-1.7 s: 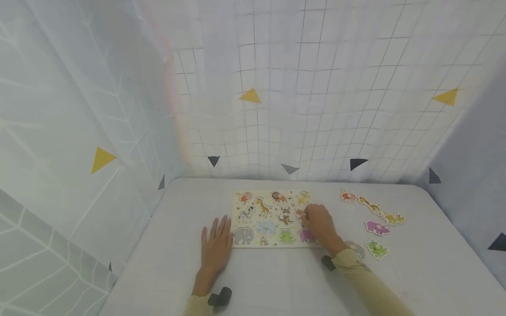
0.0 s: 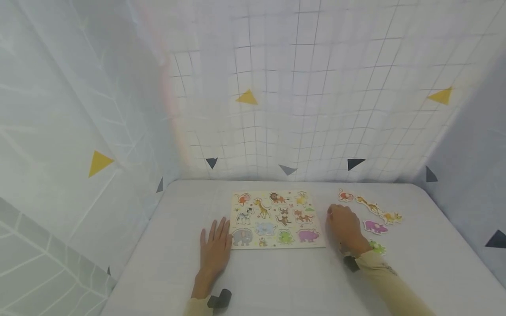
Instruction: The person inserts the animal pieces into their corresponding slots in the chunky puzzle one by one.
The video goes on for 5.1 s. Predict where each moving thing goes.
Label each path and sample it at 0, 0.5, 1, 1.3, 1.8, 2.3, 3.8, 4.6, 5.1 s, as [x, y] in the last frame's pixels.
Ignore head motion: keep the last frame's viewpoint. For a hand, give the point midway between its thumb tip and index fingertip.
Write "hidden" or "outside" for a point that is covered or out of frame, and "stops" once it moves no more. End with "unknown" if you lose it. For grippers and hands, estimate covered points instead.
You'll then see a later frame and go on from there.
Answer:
purple hippo puzzle piece: [376, 227] hidden hidden hidden [375, 228] [360, 222] [308, 234] stops
right hand: [335, 215] [361, 218] [378, 223] [381, 224] [381, 225] [364, 221] [315, 234] stops

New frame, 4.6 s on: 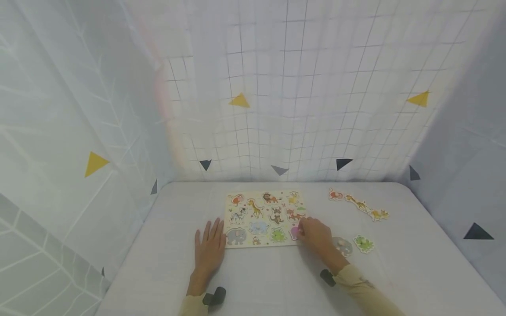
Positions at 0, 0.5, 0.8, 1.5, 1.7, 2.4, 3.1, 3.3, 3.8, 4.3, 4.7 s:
gray elephant puzzle piece: [342, 246] [342, 246] [342, 246] [342, 246] [342, 246] [339, 245] [338, 246] [338, 245] [335, 241] [312, 236] [293, 233]
right hand: [306, 233] [306, 234] [306, 234] [308, 233] [317, 233] [348, 241] [345, 243] [344, 244] [343, 238] [319, 235] [301, 233]

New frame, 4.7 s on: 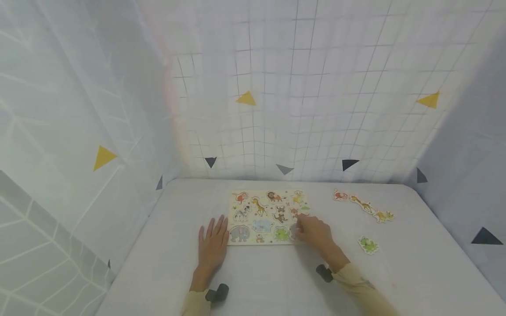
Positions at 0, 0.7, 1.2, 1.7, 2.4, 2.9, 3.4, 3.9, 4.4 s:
gray elephant puzzle piece: [297, 232] [270, 228] [252, 229] [245, 229] [238, 231] stops
right hand: [305, 232] [276, 228] [258, 227] [251, 227] [244, 229] stops

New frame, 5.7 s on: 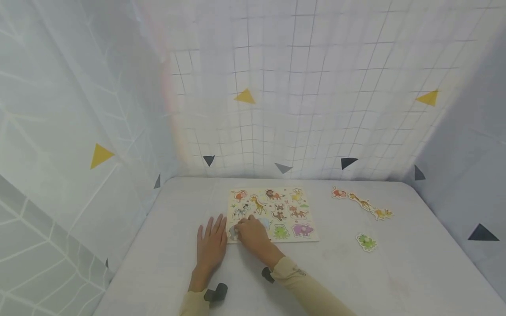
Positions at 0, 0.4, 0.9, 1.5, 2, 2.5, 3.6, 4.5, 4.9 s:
green frog puzzle piece: [366, 241] [366, 241] [366, 241] [366, 241] [366, 241] hidden hidden [345, 224] [332, 218]
right hand: [242, 230] [243, 231] [259, 224] [291, 215] [325, 215] [350, 225] [371, 239] [353, 227] [338, 221]

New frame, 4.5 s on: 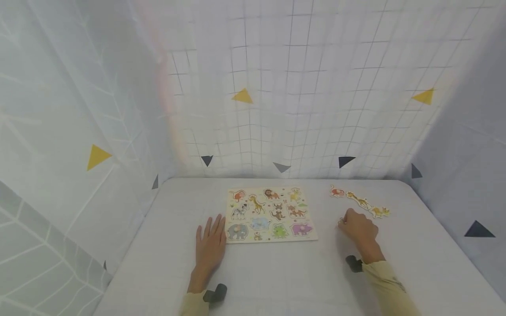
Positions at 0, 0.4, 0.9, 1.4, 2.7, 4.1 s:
green frog puzzle piece: [344, 223] [331, 217] [310, 220] [294, 223] [280, 230] [280, 231]
right hand: [351, 225] [337, 220] [315, 222] [300, 225] [287, 230] [297, 221]

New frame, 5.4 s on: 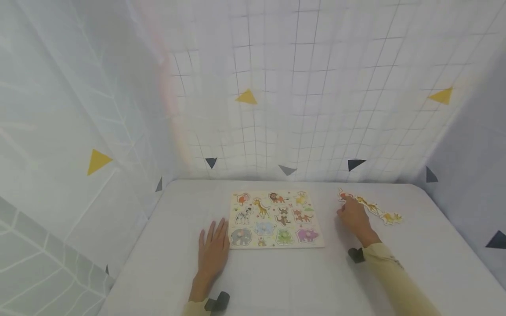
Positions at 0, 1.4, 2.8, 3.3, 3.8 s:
red monkey puzzle piece: [345, 196] [344, 196] [334, 191] [311, 187] [291, 187]
right hand: [348, 206] [356, 198] [343, 191] [319, 187] [300, 187]

